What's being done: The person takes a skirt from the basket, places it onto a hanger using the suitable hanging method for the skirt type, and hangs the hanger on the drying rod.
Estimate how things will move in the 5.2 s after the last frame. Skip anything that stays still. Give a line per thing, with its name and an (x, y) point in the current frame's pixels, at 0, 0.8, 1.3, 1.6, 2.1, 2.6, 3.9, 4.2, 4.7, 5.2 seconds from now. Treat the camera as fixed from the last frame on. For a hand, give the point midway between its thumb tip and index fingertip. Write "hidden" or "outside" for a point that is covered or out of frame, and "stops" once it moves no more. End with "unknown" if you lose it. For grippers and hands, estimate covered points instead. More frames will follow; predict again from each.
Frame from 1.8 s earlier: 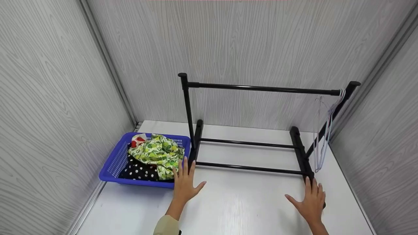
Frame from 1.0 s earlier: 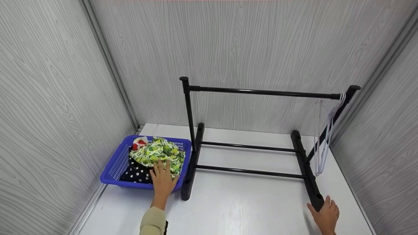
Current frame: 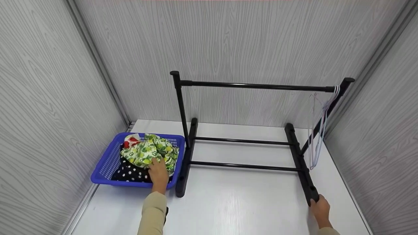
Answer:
green lemon-print skirt: (151, 151) (151, 151) (151, 150) (157, 146) (166, 142) (180, 137) (216, 162) (216, 167) (217, 170) (217, 171)
left hand: (160, 160) (157, 162) (159, 157) (158, 150) (163, 141) (171, 132) (203, 153) (206, 157) (208, 159) (197, 168)
right hand: (312, 194) (309, 189) (310, 189) (308, 188) (307, 188) (306, 188) (307, 188) (307, 188) (307, 189) (288, 187)

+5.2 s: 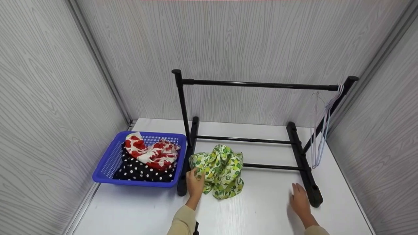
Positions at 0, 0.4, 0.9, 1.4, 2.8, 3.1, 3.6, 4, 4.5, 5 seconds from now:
green lemon-print skirt: (219, 170) (218, 170) (219, 170) (219, 168) (230, 167) (231, 172) (220, 170) (219, 173) (221, 180) (222, 177)
left hand: (199, 167) (197, 174) (204, 177) (206, 179) (204, 169) (204, 174) (225, 166) (224, 173) (235, 185) (239, 181)
right hand: (290, 186) (265, 184) (232, 187) (223, 183) (259, 167) (261, 174) (236, 177) (233, 183) (250, 170) (248, 153)

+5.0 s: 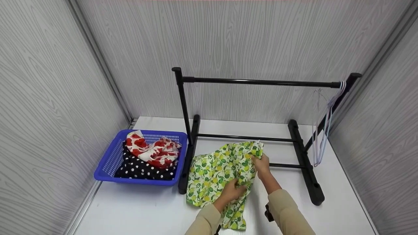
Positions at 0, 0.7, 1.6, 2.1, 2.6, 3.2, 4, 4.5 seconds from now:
green lemon-print skirt: (223, 175) (237, 172) (239, 176) (246, 178) (245, 163) (239, 151) (234, 148) (234, 156)
left hand: (240, 179) (239, 135) (238, 148) (216, 161) (196, 139) (188, 116) (189, 102) (222, 106)
right hand: (250, 152) (245, 135) (248, 141) (267, 133) (287, 131) (299, 122) (284, 139) (272, 166)

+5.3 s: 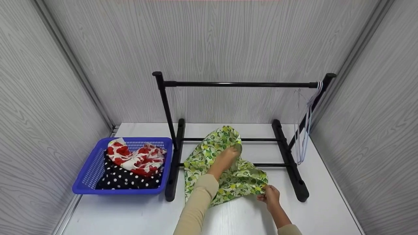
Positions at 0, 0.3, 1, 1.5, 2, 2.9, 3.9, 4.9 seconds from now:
green lemon-print skirt: (222, 167) (225, 167) (224, 168) (226, 163) (218, 170) (215, 172) stops
left hand: (232, 151) (207, 162) (189, 188) (186, 159) (176, 175) (191, 181) (238, 202) (241, 200)
right hand: (260, 184) (262, 185) (257, 187) (256, 184) (247, 189) (248, 194) (253, 190) (295, 147)

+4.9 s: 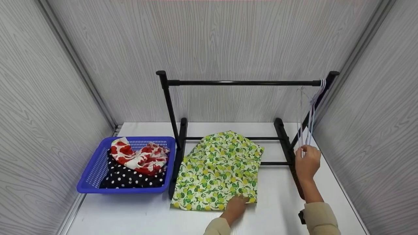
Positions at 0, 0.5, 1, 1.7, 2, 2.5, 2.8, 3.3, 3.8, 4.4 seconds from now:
green lemon-print skirt: (219, 172) (218, 173) (218, 172) (218, 171) (217, 168) (215, 167) (213, 165) (210, 162) (209, 159) (208, 158)
light blue wire hanger: (308, 121) (308, 120) (308, 119) (301, 117) (295, 122) (282, 141) (278, 151) (277, 159) (275, 162) (252, 159)
left hand: (244, 199) (245, 199) (245, 199) (239, 185) (234, 175) (227, 166) (224, 159) (218, 149) (211, 142) (217, 142)
right hand: (299, 145) (306, 144) (310, 137) (302, 139) (297, 144) (288, 159) (285, 167) (282, 175) (277, 177) (253, 175)

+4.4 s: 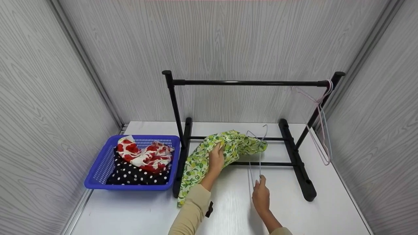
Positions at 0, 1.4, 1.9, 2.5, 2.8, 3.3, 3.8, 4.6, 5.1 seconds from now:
green lemon-print skirt: (212, 157) (220, 168) (221, 169) (225, 168) (226, 168) (227, 167) (232, 165) (237, 166) (237, 167)
light blue wire hanger: (256, 159) (245, 160) (241, 158) (235, 155) (234, 155) (226, 154) (218, 154) (222, 152) (233, 155)
left hand: (221, 141) (243, 172) (239, 173) (232, 169) (230, 169) (225, 166) (217, 166) (217, 165) (230, 170)
right hand: (256, 175) (239, 185) (250, 173) (258, 186) (253, 187) (254, 172) (259, 174) (267, 176) (268, 181)

